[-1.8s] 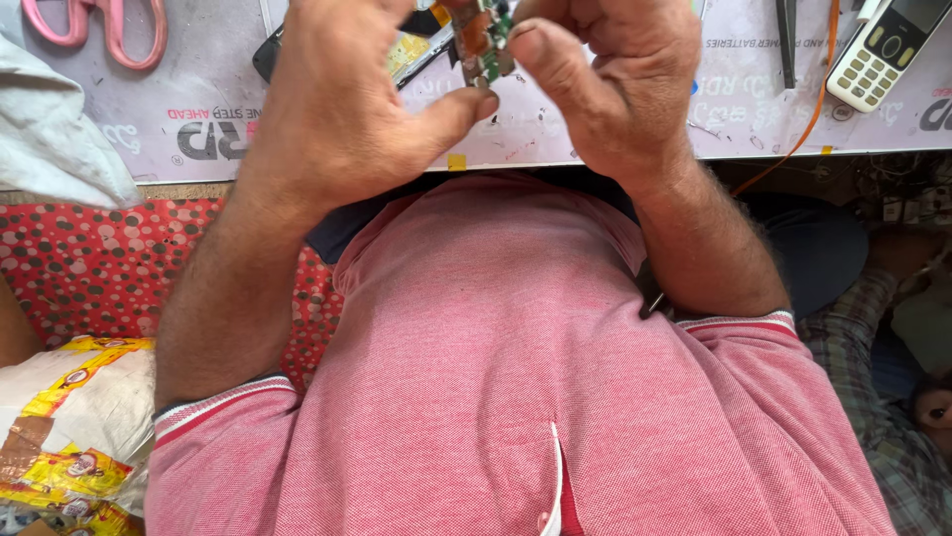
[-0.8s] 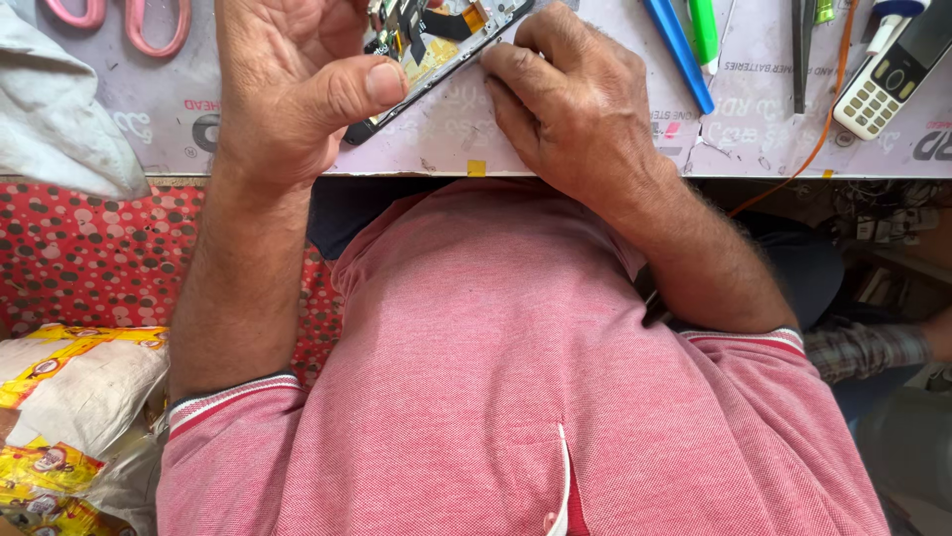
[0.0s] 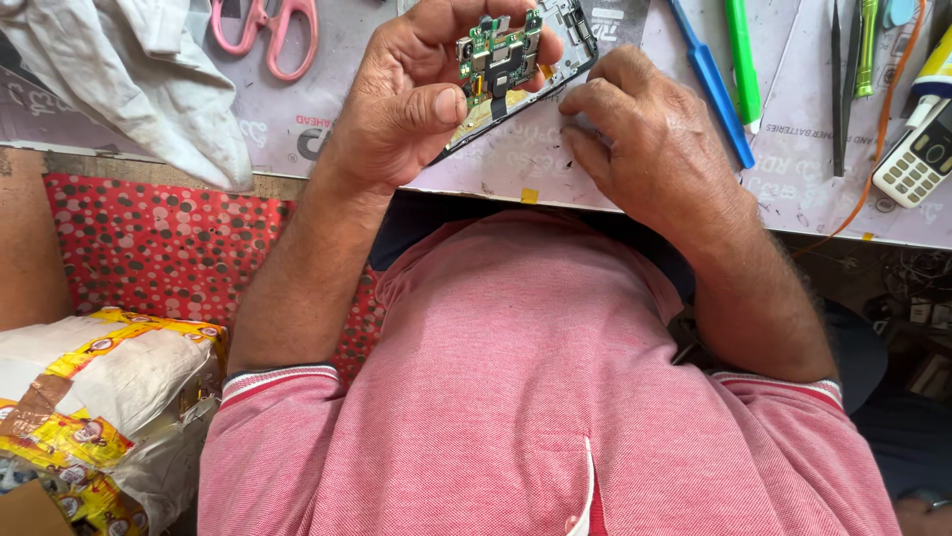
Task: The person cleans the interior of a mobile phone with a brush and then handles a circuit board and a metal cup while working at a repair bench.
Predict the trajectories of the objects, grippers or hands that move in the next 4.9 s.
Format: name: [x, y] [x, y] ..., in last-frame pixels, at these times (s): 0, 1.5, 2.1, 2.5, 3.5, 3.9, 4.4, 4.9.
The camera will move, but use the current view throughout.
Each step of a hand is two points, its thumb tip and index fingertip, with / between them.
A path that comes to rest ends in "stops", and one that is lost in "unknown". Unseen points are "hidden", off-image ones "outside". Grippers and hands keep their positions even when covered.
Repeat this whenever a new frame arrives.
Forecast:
green phone circuit board: [498, 57] [486, 69] [486, 68] [489, 71] [489, 80] [489, 79] [542, 98] [625, 71]
left hand: [478, 91]/outside [464, 110]/[500, 34] [456, 112]/[487, 37] [466, 106]/[499, 37] [462, 115]/[489, 20] [467, 113]/[490, 27] [500, 131]/[559, 24] [507, 111]/[518, 41]
right hand: [565, 135]/[574, 115] [572, 118]/[582, 91] [554, 105]/[548, 91] [564, 109]/[559, 97] [550, 102]/[534, 84] [572, 127]/[593, 79] [546, 139]/[566, 67] [618, 103]/[632, 68]

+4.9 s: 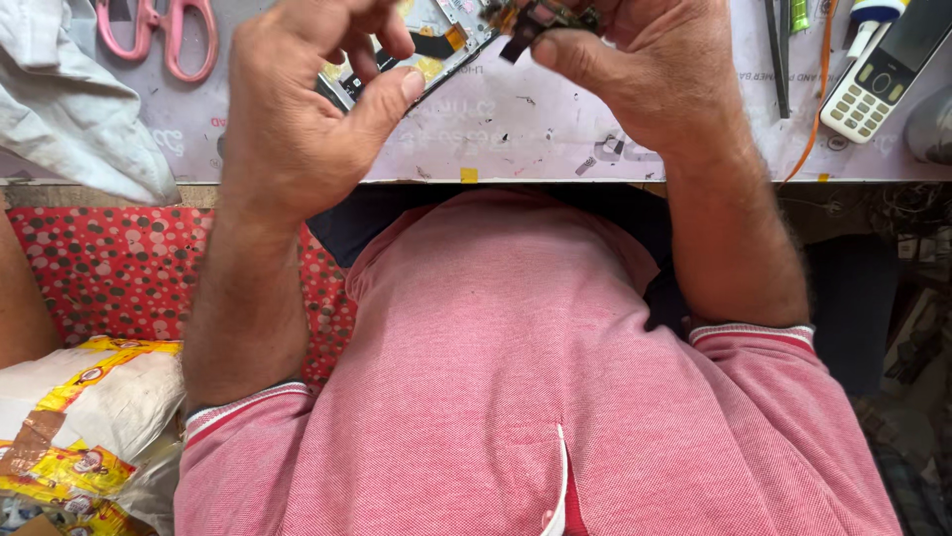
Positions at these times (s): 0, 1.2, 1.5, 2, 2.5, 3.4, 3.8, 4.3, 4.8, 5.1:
green phone circuit board: [538, 16] [539, 35] [539, 37] [540, 39] [534, 38] [528, 39] [507, 48] [503, 56] [515, 64] [517, 83]
left hand: [417, 82]/[410, 0] [429, 69]/[452, 30] [426, 64]/[448, 28] [429, 79]/[439, 32] [437, 64]/[457, 14] [430, 63]/[437, 26] [440, 87]/[441, 74] [429, 95]/[435, 92] [429, 105]/[433, 101] [432, 120]/[436, 106]
right hand: [537, 55]/[546, 12] [541, 53]/[551, 30] [538, 51]/[541, 36] [536, 53]/[547, 35] [541, 55]/[549, 28] [527, 61]/[537, 19] [522, 60]/[570, 75] [517, 71]/[530, 46] [535, 74]/[539, 41] [532, 77]/[529, 38]

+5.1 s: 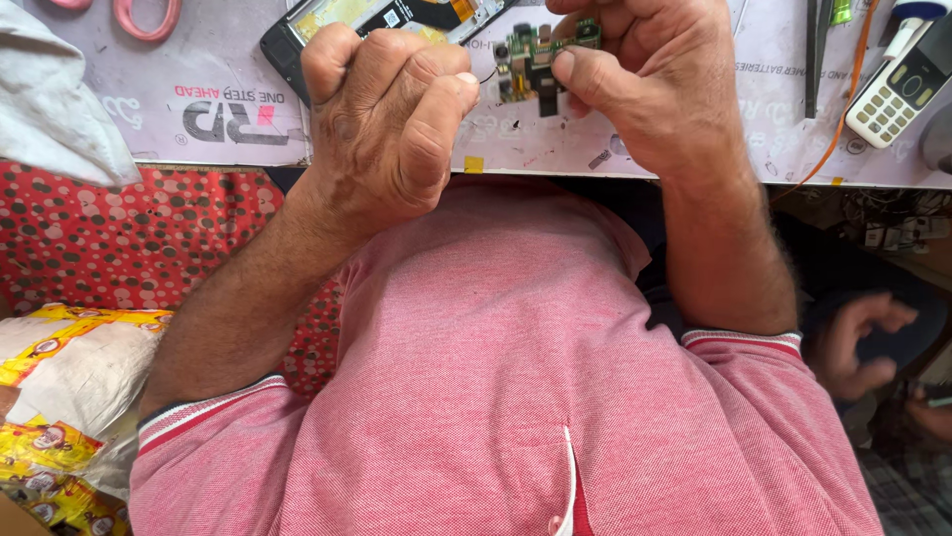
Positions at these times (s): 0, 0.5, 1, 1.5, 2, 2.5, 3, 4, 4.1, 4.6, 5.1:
green phone circuit board: [541, 61] [530, 75] [531, 79] [521, 77] [518, 77] [532, 77] [530, 84] [543, 35] [534, 33] [523, 53] [526, 54]
thin black wire: [486, 77] [495, 96] [498, 92] [495, 94] [496, 88] hidden hidden [485, 71] [488, 67] [482, 61] [483, 60]
left hand: [446, 100]/[457, 88] [452, 119]/[470, 102] [459, 120]/[470, 101] [458, 110]/[469, 90] [474, 84]/[471, 62] [472, 77]/[475, 65] [470, 76]/[487, 55] [461, 61]/[464, 46] [464, 58]/[463, 47] [461, 59]/[450, 40] [467, 57]/[451, 41]
right hand: [559, 56]/[560, 10] [548, 67]/[555, 37] [521, 107]/[517, 77] [511, 104]/[514, 88] [514, 99]/[521, 86] [553, 71]/[556, 45] [566, 101]/[553, 45] [550, 76]/[553, 26] [542, 79]/[542, 8] [537, 87]/outside [544, 85]/[546, 2]

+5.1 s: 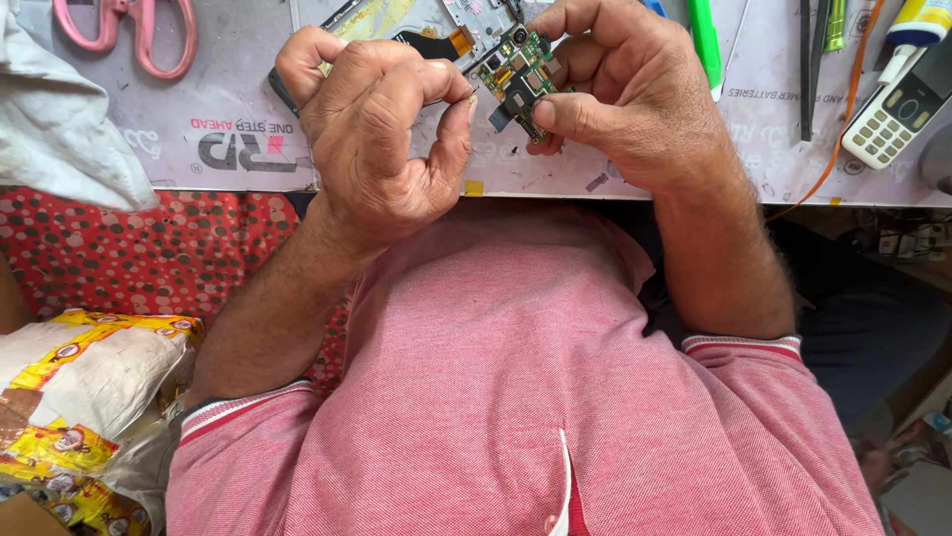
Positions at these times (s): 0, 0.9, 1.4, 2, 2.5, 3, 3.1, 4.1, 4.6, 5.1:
green phone circuit board: [519, 79] [521, 76] [522, 77] [533, 64] [554, 97] [563, 89] [565, 88] [576, 77] [587, 74] [592, 69]
left hand: [460, 86]/[442, 75] [464, 89]/[442, 84] [463, 86]/[440, 84] [468, 86]/[439, 86] [464, 88]/[428, 89] [456, 96]/[434, 97] [456, 94]/[436, 95] stops
right hand: [537, 108]/[537, 30] [537, 106]/[537, 27] [546, 94]/[535, 28] [549, 92]/[556, 30] [577, 74]/[571, 80] [576, 69]/[578, 84] [571, 72]/[581, 82] [585, 71]/[592, 66] [583, 67]/[606, 65] [591, 67]/[618, 64]

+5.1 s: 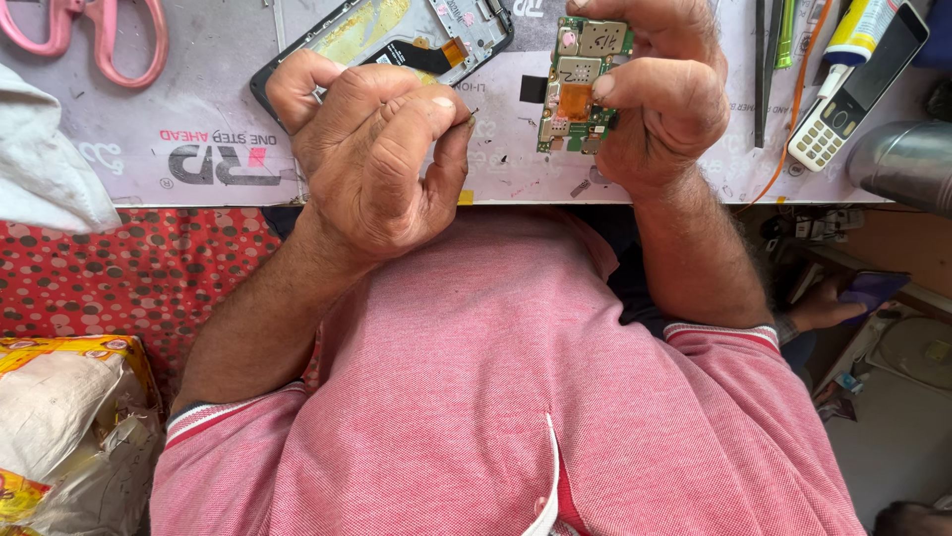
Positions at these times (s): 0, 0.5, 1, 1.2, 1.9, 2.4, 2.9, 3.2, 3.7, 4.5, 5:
green phone circuit board: [582, 85] [567, 87] [563, 73] [559, 29] [529, 12] [522, 41] [560, 62] [554, 62] [538, 93] [513, 104] [518, 108]
thin black wire: [474, 112] [470, 112] [468, 109] [470, 109] [475, 102] [472, 108] [479, 103] [485, 109] [492, 106] [490, 108] [497, 103]
left hand: [451, 106]/[447, 103] [453, 101]/[443, 101] [454, 98]/[437, 101] [456, 101]/[439, 104] [461, 95]/[446, 94] [456, 99]/[445, 99] [472, 94]/[446, 99] [481, 100]/[449, 104] [477, 106]/[453, 99] [479, 105]/[470, 75] [486, 97]/[473, 62]
right hand: [581, 83]/[607, 81] [570, 73]/[586, 75] [556, 72]/[582, 44] [549, 56]/outside [544, 58]/outside [547, 60]/[546, 33] [552, 73]/[555, 53] [536, 77]/[555, 49] [541, 94]/[526, 30] [516, 103]/[511, 50] [523, 106]/[517, 57]

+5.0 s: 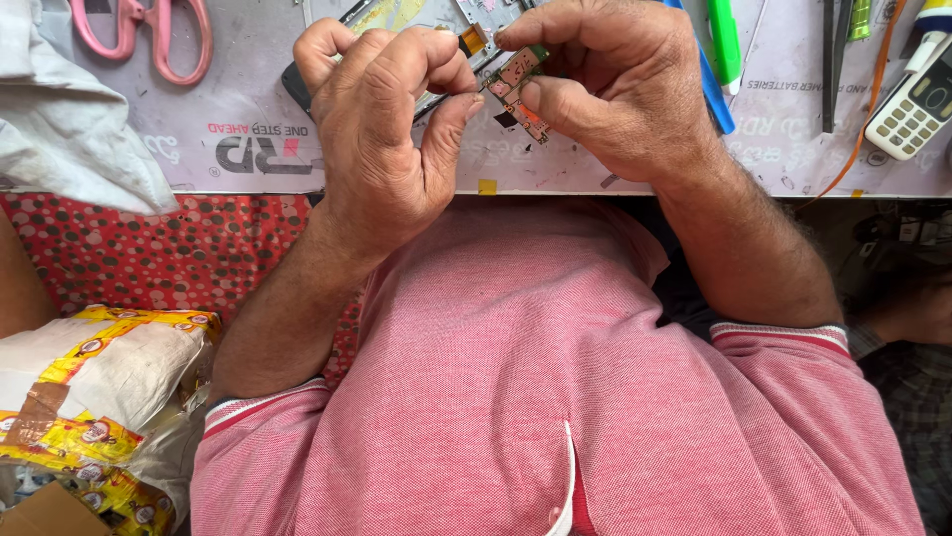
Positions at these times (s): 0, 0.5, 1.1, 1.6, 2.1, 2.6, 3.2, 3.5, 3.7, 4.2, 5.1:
green phone circuit board: [519, 92] [520, 91] [514, 98] [515, 99] [513, 102] [509, 108] [512, 111] [512, 112] [514, 112] [520, 111] [537, 75]
left hand: [476, 83]/[447, 49] [476, 89]/[449, 43] [474, 93]/[451, 47] [474, 94]/[453, 42] [460, 100]/[453, 38] [459, 100]/[458, 41] [455, 110]/[427, 19] [456, 95]/[420, 1] [452, 87]/outside [459, 86]/outside [479, 76]/[468, 23]
right hand: [526, 90]/[513, 39] [532, 90]/[515, 48] [527, 97]/[510, 54] [528, 99]/[511, 58] [523, 105]/[512, 68] [499, 91]/[485, 54] [495, 82]/[493, 66] [495, 79]/[493, 61] [496, 77]/[493, 62] [511, 66]/[501, 30] [520, 104]/[533, 42]

